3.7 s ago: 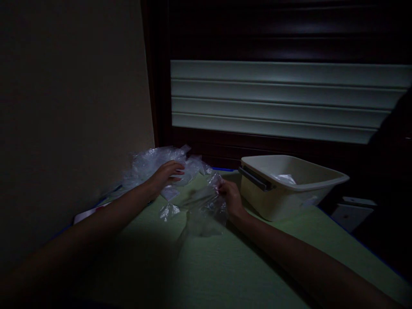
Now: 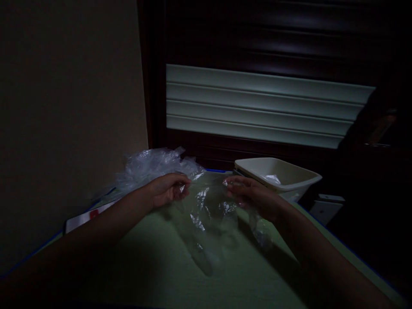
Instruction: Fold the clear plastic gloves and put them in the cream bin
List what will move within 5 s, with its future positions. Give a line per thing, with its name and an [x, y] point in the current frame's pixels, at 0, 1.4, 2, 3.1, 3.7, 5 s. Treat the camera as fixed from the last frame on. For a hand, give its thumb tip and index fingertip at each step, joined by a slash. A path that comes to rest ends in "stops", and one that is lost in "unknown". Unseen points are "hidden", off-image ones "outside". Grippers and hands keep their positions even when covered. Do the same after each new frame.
clear plastic glove: [212, 210] [208, 228] [202, 227] [202, 225] [208, 223] [200, 220]
right hand: [226, 187]/[223, 184] [208, 225]/[208, 202] [196, 203]/[193, 193] [209, 218]/[203, 217] [188, 258]/[189, 264] [199, 224]/[201, 211]

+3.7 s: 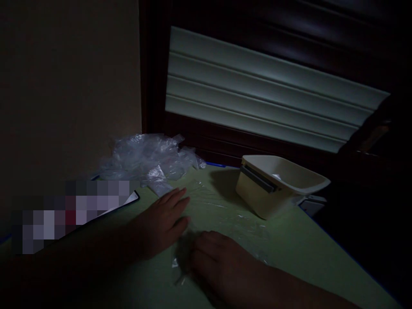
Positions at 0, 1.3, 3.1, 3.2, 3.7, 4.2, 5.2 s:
clear plastic glove: [212, 225] [204, 222] [204, 220] [204, 220] [204, 222] [211, 221] [211, 228]
left hand: [186, 217]/[191, 202] [192, 222]/[183, 232] [187, 233]/[189, 239] [187, 234]/[190, 239] [183, 234]/[194, 236] [182, 228]/[201, 225] [193, 245]/[207, 242]
right hand: [190, 269]/[190, 275] [203, 228]/[204, 211] [211, 232]/[197, 230] [212, 233]/[195, 224] [222, 232]/[203, 229] [224, 230]/[216, 236] [223, 263]/[225, 262]

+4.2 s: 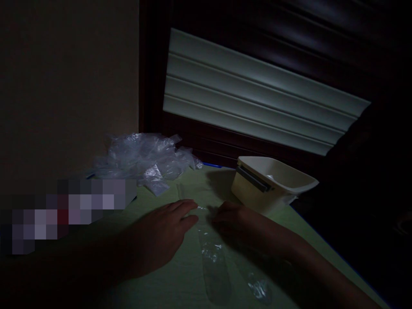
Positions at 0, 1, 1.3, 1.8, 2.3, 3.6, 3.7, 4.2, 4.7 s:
clear plastic glove: [207, 220] [207, 226] stops
left hand: [179, 227]/[197, 224] [189, 244]/[204, 241] [197, 247]/[198, 254] [194, 244]/[197, 250] [193, 240]/[195, 251] [199, 248]/[197, 258] [198, 249]/[199, 258] [198, 252]/[203, 254] [197, 239]/[202, 244]
right hand: [220, 229]/[212, 234] [219, 259]/[221, 258] [216, 250]/[219, 249] [211, 249]/[214, 245] [215, 249]/[217, 255] [220, 226]/[214, 212] [221, 220]/[215, 212] [214, 228]/[213, 231] [221, 219]/[220, 223]

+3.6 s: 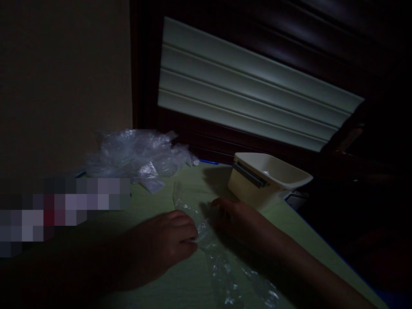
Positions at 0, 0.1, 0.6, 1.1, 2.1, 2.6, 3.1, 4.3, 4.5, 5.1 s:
left hand: [194, 244]/[193, 254] [194, 245]/[195, 254] [194, 248]/[199, 249] [193, 236]/[198, 240] [185, 243]/[196, 249] [191, 247]/[190, 253] [191, 243]/[191, 253] [190, 247]/[190, 252] [192, 245]/[192, 251] [192, 251]/[184, 258]
right hand: [216, 222]/[210, 209] [217, 216]/[212, 208] [210, 224]/[209, 227] [217, 215]/[216, 219] [216, 289]/[221, 284] [210, 277]/[217, 273] [233, 263]/[211, 245] [212, 297]/[199, 247] [205, 262]/[200, 254] [204, 234]/[202, 220]

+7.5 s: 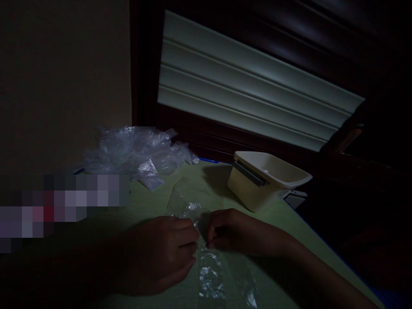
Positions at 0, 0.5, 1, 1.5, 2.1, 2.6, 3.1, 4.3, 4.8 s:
left hand: [193, 255]/[187, 261] [193, 256]/[184, 265] [193, 257]/[192, 260] [188, 253]/[184, 259] [192, 252]/[188, 258] [193, 256]/[183, 262] [192, 259]/[179, 265] [193, 260]/[188, 263] [195, 255]/[193, 256]
right hand: [213, 247]/[209, 253] [214, 284]/[213, 284] [216, 265]/[214, 275] [211, 275]/[209, 275] [210, 274]/[198, 249] [210, 248]/[210, 257] [211, 237]/[209, 217] [205, 219]/[206, 225] [214, 211]/[212, 216]

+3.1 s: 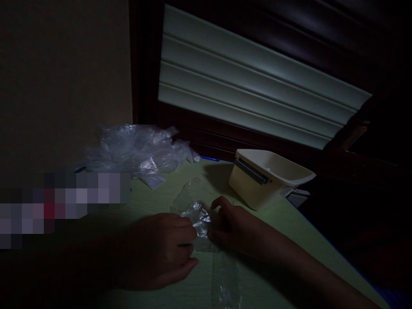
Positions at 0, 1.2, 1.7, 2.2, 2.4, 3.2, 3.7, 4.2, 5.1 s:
clear plastic glove: [202, 220] [201, 219] [202, 219] [199, 218] [198, 216] [198, 215] [197, 213] [196, 215] [197, 211]
left hand: [193, 257]/[179, 263] [194, 258]/[189, 261] [196, 253]/[194, 254] unknown
right hand: [212, 235]/[210, 215] [206, 217]/[207, 223] [215, 210]/[213, 214] [211, 217]/[207, 220] [211, 251]/[208, 250] [212, 270]/[211, 263] [210, 273]/[200, 242] [209, 246]/[207, 252] [202, 234]/[206, 239]

